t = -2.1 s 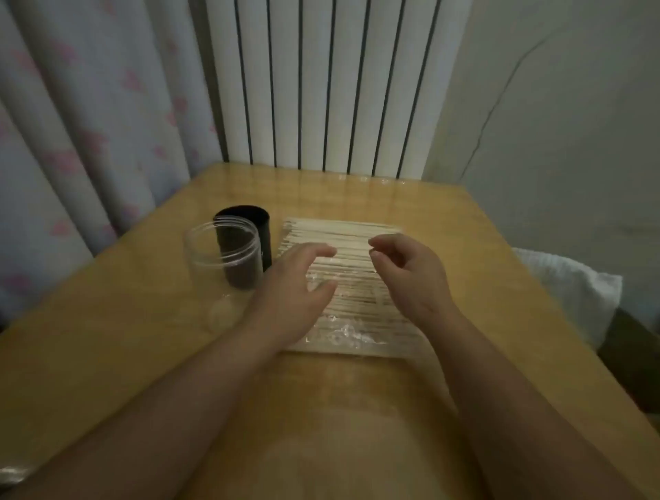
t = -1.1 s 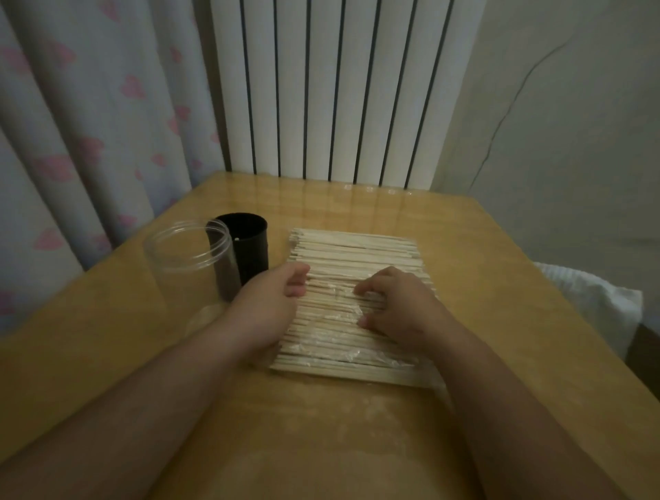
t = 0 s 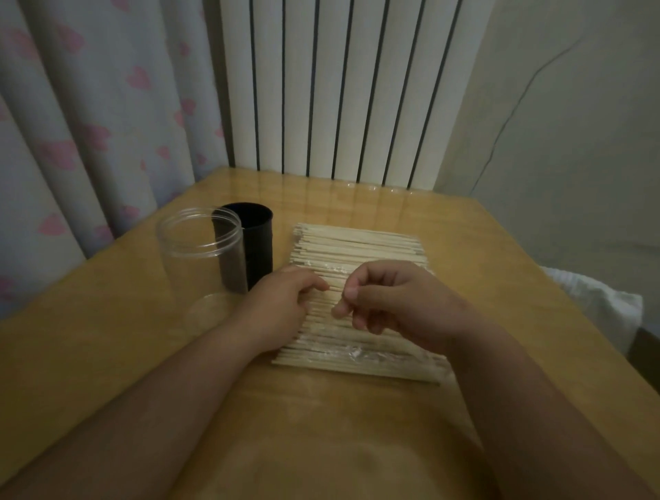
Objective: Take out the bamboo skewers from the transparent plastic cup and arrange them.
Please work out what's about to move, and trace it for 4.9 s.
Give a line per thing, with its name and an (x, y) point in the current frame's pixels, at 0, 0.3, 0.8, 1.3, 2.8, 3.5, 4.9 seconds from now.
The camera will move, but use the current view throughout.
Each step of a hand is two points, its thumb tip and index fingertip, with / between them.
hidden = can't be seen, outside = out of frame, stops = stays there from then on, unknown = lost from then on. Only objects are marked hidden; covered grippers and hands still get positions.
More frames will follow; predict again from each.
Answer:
plastic bag of bamboo skewers: (359, 297) (360, 297) (363, 299) (368, 299) (363, 302) (362, 276) (361, 258)
left hand: (308, 299)/(330, 281) (306, 299)/(328, 281) (318, 304)/(346, 296) (348, 318)/(355, 305) (333, 283)/(329, 264) (339, 288)/(328, 246) (252, 237)/(150, 196)
right hand: (347, 299)/(346, 302) (362, 351)/(363, 352) (393, 299)/(384, 302) (394, 323)/(398, 322) (401, 302)/(420, 285) (405, 300)/(409, 258) (336, 316)/(325, 310)

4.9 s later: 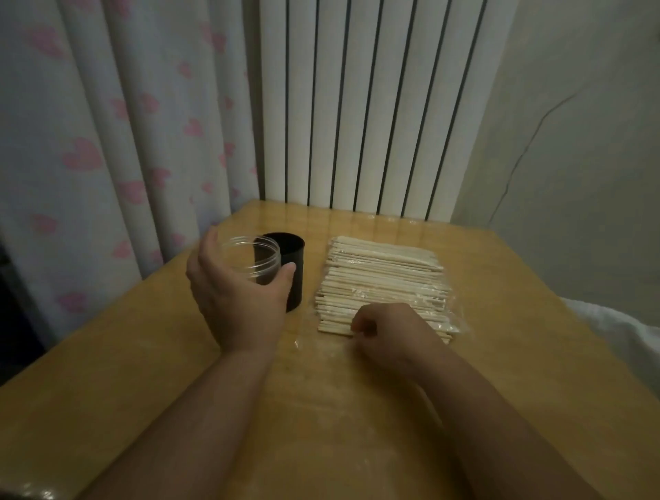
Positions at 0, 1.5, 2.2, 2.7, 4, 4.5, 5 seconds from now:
clear plastic cup: (251, 287) (281, 268) (292, 269) stops
small bunch of bamboo skewers: (382, 333) (383, 338) (403, 292) (425, 276) (332, 279) stops
left hand: (290, 262)/(211, 228) (312, 263)/(253, 223) (329, 286)/(291, 221) (334, 292)/(310, 226) (333, 293)/(299, 225) stops
right hand: (360, 336)/(350, 329) (354, 329)/(355, 324) (370, 276)/(378, 297) (440, 246)/(411, 264) (364, 324)/(353, 321) (365, 324)/(354, 297) (358, 320)/(353, 315)

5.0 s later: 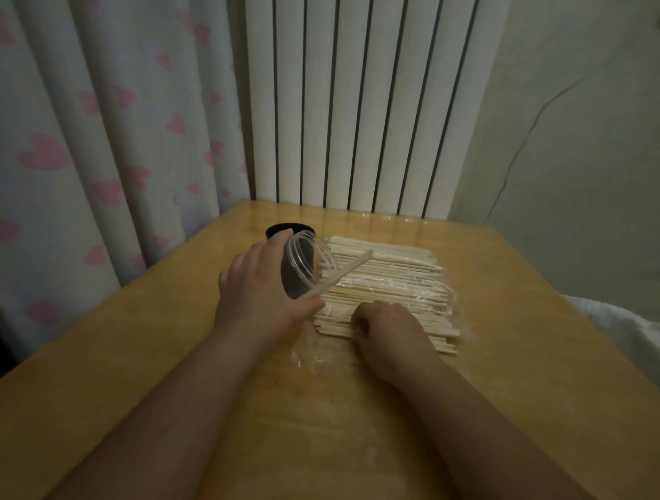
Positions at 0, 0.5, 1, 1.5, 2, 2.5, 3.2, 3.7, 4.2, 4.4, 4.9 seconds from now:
small bunch of bamboo skewers: (386, 339) (386, 341) (387, 344) (388, 331) (413, 292) (437, 269) (338, 285) (320, 284) stops
right hand: (353, 327)/(349, 321) (351, 327)/(346, 323) (352, 328)/(355, 322) (359, 322)/(357, 320) (376, 274)/(390, 300) (441, 239)/(417, 242) (387, 264)/(395, 272) (369, 300)/(368, 313) (355, 322)/(346, 309) (352, 320)/(345, 313) (352, 328)/(348, 314)

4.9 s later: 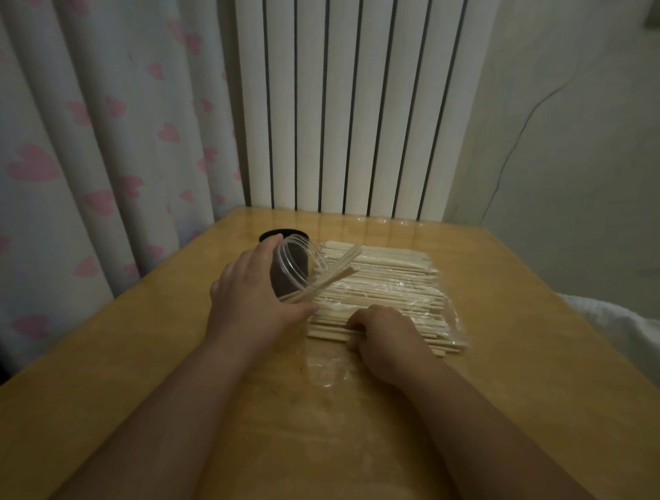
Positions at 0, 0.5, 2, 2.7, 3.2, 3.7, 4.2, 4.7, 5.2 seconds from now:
small bunch of bamboo skewers: (378, 340) (384, 341) (415, 267) (357, 280) (331, 283) (322, 274) stops
left hand: (321, 303)/(277, 231) (322, 304)/(277, 231) (323, 305)/(283, 231) (324, 312)/(295, 233) (324, 309)/(291, 231) (324, 302)/(275, 228) stops
right hand: (348, 333)/(344, 320) (347, 335)/(348, 327) (405, 245)/(392, 251) (400, 257)/(397, 261) (386, 267)/(380, 256) (365, 322)/(348, 324) (355, 321)/(344, 315) (341, 325)/(342, 316) (341, 330)/(338, 318)

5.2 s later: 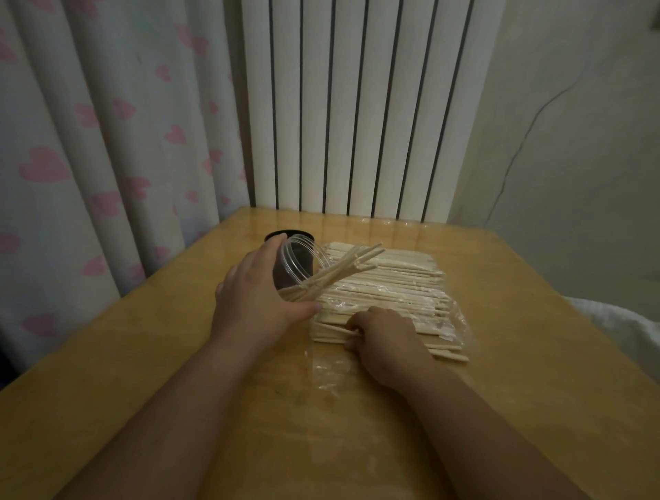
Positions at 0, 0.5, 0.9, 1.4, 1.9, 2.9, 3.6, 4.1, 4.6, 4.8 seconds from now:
small bunch of bamboo skewers: (390, 342) (395, 337) (402, 312) (415, 284) (403, 280) (320, 278) stops
left hand: (325, 302)/(281, 229) (328, 301)/(280, 229) (321, 298)/(273, 228) (317, 310)/(288, 234) (319, 318)/(298, 238) (319, 302)/(276, 231) stops
right hand: (346, 332)/(343, 319) (354, 316)/(356, 319) (355, 298)/(371, 318) (397, 257)/(393, 258) (392, 256)/(399, 266) (363, 318)/(352, 318) (356, 325)/(347, 312) (356, 325)/(347, 306) (357, 324)/(349, 313) (355, 322)/(351, 318)

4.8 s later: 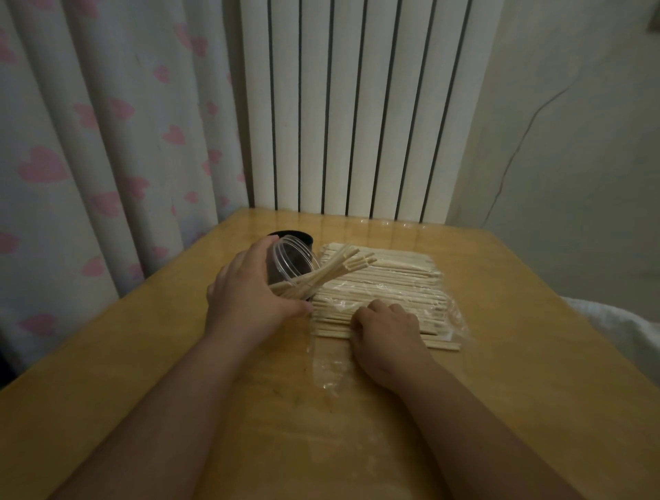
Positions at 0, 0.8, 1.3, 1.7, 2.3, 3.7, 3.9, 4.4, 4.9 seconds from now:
small bunch of bamboo skewers: (387, 338) (398, 335) (406, 295) (418, 271) (348, 291) (322, 280) stops
left hand: (318, 302)/(275, 231) (316, 301)/(274, 231) (317, 306)/(279, 232) (318, 309)/(287, 233) (318, 320)/(298, 238) (314, 305)/(278, 231) stops
right hand: (354, 322)/(350, 318) (348, 313)/(356, 318) (389, 256)/(392, 278) (424, 239)/(401, 247) (398, 263)/(401, 271) (359, 321)/(350, 316) (357, 320)/(347, 315) (344, 327)/(346, 318) (346, 326)/(349, 318)

